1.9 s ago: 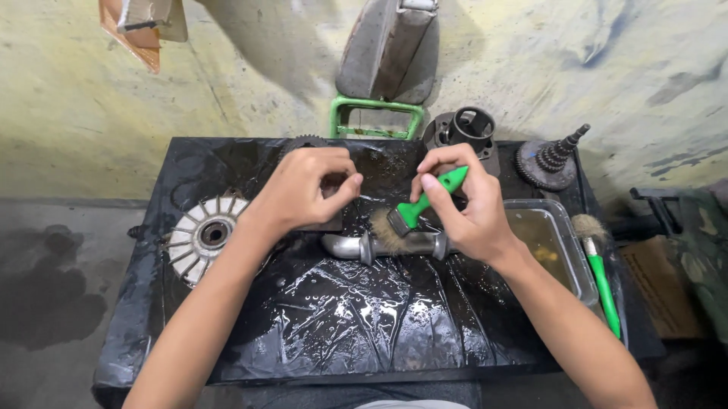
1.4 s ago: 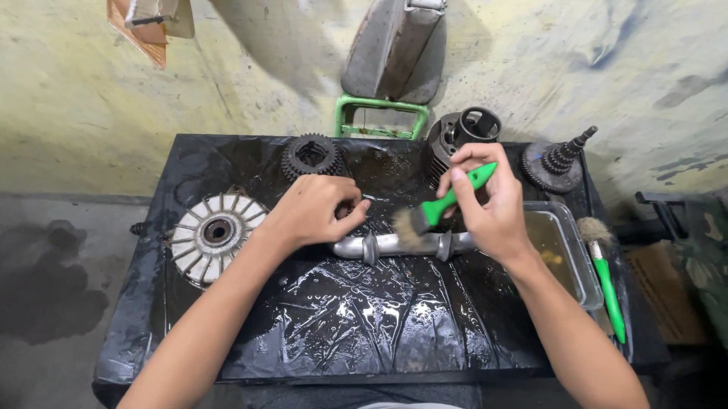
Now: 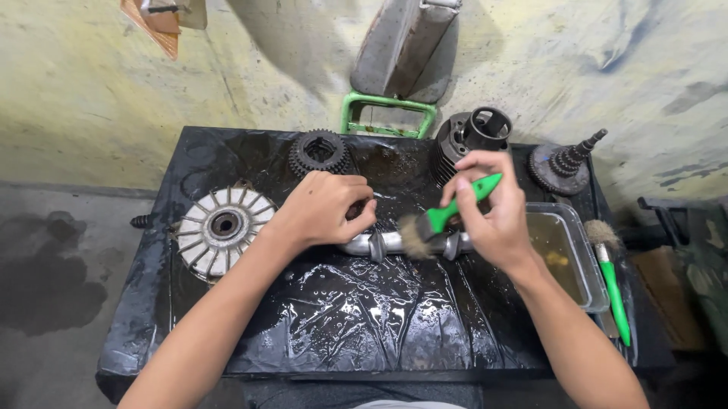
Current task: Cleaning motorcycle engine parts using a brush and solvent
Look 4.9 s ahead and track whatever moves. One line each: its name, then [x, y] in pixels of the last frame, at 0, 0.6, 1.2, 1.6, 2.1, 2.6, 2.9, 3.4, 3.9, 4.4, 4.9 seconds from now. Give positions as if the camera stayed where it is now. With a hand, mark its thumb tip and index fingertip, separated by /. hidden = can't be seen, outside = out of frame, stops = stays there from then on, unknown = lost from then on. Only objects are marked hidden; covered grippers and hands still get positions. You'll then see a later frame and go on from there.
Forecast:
green-handled bristle brush: [447, 212] [458, 213] [449, 216] [458, 210] [466, 216] [456, 217] [460, 217] [446, 213] [442, 208] [463, 208] [447, 213]
right hand: [459, 181]/[461, 165] [469, 180]/[471, 169] [462, 184]/[460, 170] [476, 178]/[476, 164] [478, 178]/[479, 170] [468, 182]/[470, 175] [471, 182]/[472, 174] [461, 179]/[463, 172] [462, 175]/[467, 166] [483, 173]/[488, 169] [462, 181]/[468, 173]

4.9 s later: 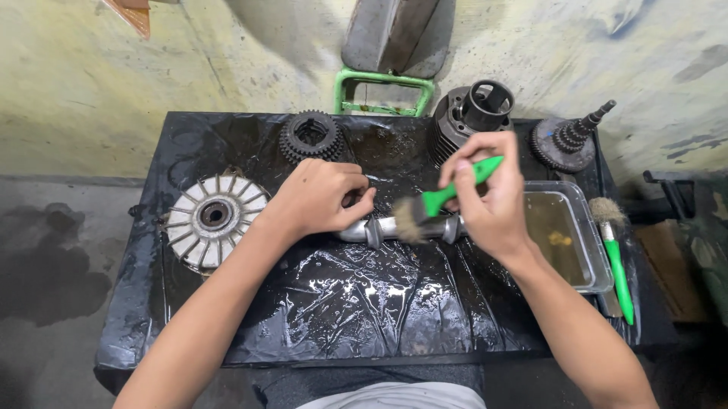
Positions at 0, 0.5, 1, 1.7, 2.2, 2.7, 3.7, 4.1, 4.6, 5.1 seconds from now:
green-handled bristle brush: [446, 195] [439, 189] [459, 195] [469, 188] [466, 187] [469, 187] [463, 189] [472, 180] [457, 196] [448, 204]
left hand: [374, 194]/[348, 203] [375, 195]/[347, 204] [373, 193]/[347, 203] [375, 195]/[347, 204] [374, 196]/[347, 204] [364, 205]/[339, 208] [365, 223]/[346, 218] [361, 223]/[348, 217] [357, 226]/[354, 220] [357, 227]/[351, 220]
right hand: [461, 161]/[468, 151] [460, 156]/[466, 143] [476, 156]/[482, 149] [489, 148]/[495, 137] [482, 146]/[487, 138] [485, 148]/[488, 141] [485, 148]/[486, 141] [483, 150]/[482, 139] [471, 157]/[470, 148] [460, 169]/[462, 165]

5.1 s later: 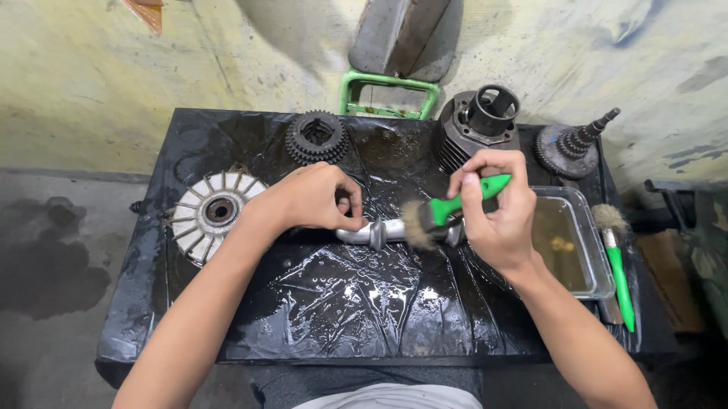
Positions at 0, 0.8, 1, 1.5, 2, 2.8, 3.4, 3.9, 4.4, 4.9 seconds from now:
green-handled bristle brush: [454, 204] [447, 205] [467, 198] [457, 194] [503, 179] [511, 188] [515, 184] [515, 186] [518, 191] [512, 195]
right hand: [467, 170]/[469, 166] [460, 174]/[462, 167] [482, 163]/[481, 158] [468, 157]/[470, 146] [516, 132]/[519, 127] [518, 139]/[518, 133] [520, 142]/[515, 131] [522, 140]/[522, 130] [521, 144]/[516, 139] [510, 149]/[503, 145]

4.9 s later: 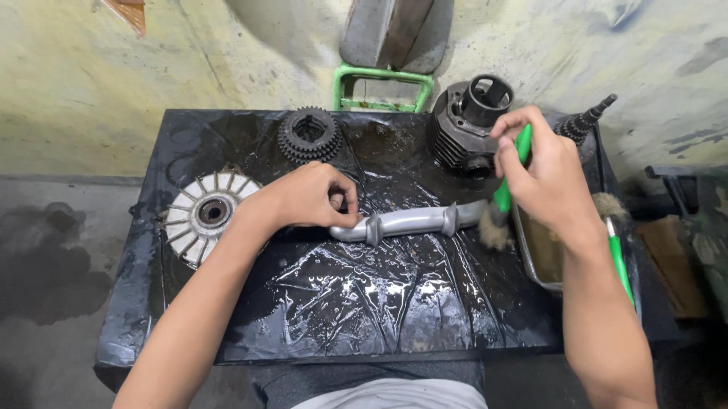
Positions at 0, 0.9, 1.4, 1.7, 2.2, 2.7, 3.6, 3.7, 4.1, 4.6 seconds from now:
green-handled bristle brush: [507, 189] [514, 166] [524, 167] [523, 168] [469, 183] [453, 194] [436, 198] [465, 189] [467, 184] [447, 191]
right hand: [504, 142]/[497, 137] [530, 118]/[531, 113] [534, 123]/[530, 114] [533, 125]/[529, 115] [487, 143]/[496, 134] [471, 157]/[475, 148] [451, 163]/[458, 150] [479, 147]/[486, 137] [485, 144]/[490, 134] [462, 155]/[467, 142]

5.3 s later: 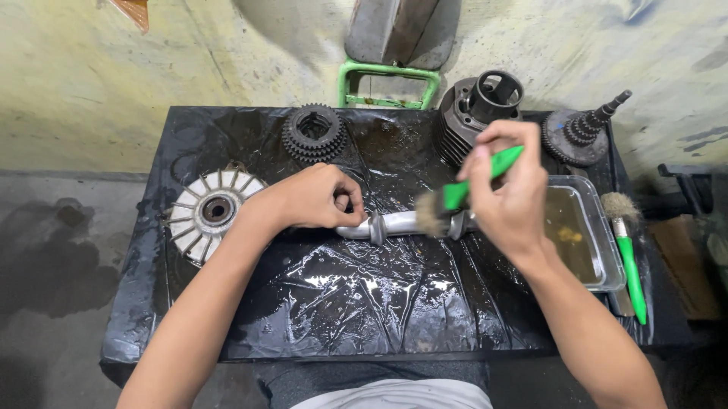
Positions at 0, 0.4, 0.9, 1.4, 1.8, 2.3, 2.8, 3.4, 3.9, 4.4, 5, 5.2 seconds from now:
green-handled bristle brush: [466, 189] [471, 191] [457, 219] [450, 219] [463, 209] [444, 217] [454, 216] [467, 196] [454, 192] [463, 195] [399, 266] [386, 281]
curved silver metal handle: [416, 223] [416, 223] [415, 222] [415, 219] [415, 218] [412, 218] [414, 218] [403, 220] [400, 216] [402, 208] stops
left hand: [364, 223]/[356, 219] [363, 223]/[356, 220] [366, 222]/[357, 220] [366, 223]/[357, 220] [367, 227]/[357, 224] [367, 234]/[361, 235] [371, 243]/[363, 244] [352, 258]/[347, 259] [380, 213]/[384, 202] [383, 245]/[384, 232] [378, 237]/[380, 223] [380, 240]/[380, 225]
right hand: [480, 149]/[485, 137] [485, 150]/[489, 141] [454, 185]/[445, 179] [445, 185]/[437, 174] [464, 168]/[453, 160] [444, 181]/[434, 175] [448, 176]/[436, 171] [471, 154]/[459, 148] [454, 163]/[446, 156] [475, 159]/[469, 152] [399, 261]/[395, 244] [383, 288]/[372, 274]

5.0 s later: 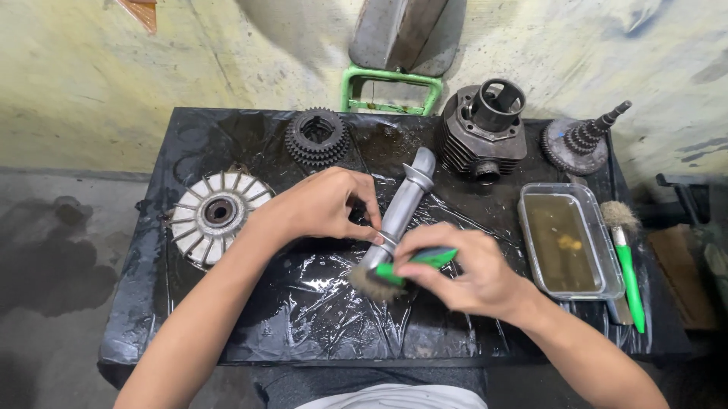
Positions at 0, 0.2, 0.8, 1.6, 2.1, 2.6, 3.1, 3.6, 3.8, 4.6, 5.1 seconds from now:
green-handled bristle brush: [400, 270] [387, 286] [409, 260] [444, 202] [430, 192] [447, 179] [435, 202] [423, 220] [452, 204] [466, 202] [496, 183]
curved silver metal handle: [402, 209] [403, 210] [402, 208] [386, 202] [379, 202] [381, 201] [385, 206] [391, 219] stops
left hand: [380, 241]/[382, 228] [381, 244]/[382, 229] [381, 244]/[380, 228] [348, 230]/[349, 225] [356, 232]/[348, 227] [368, 242]/[349, 225] [364, 252]/[351, 222] [360, 251]/[354, 222] [355, 249]/[353, 223] [348, 246]/[358, 214] [340, 244]/[351, 216]
right hand: [401, 266]/[397, 249] [385, 292]/[374, 278] [408, 245]/[402, 230] [448, 182]/[443, 171] [440, 185]/[439, 184] [454, 172]/[454, 178] [444, 188]/[443, 192] [437, 200]/[431, 207] [461, 182]/[457, 188] [476, 165]/[475, 173] [512, 141]/[510, 148]

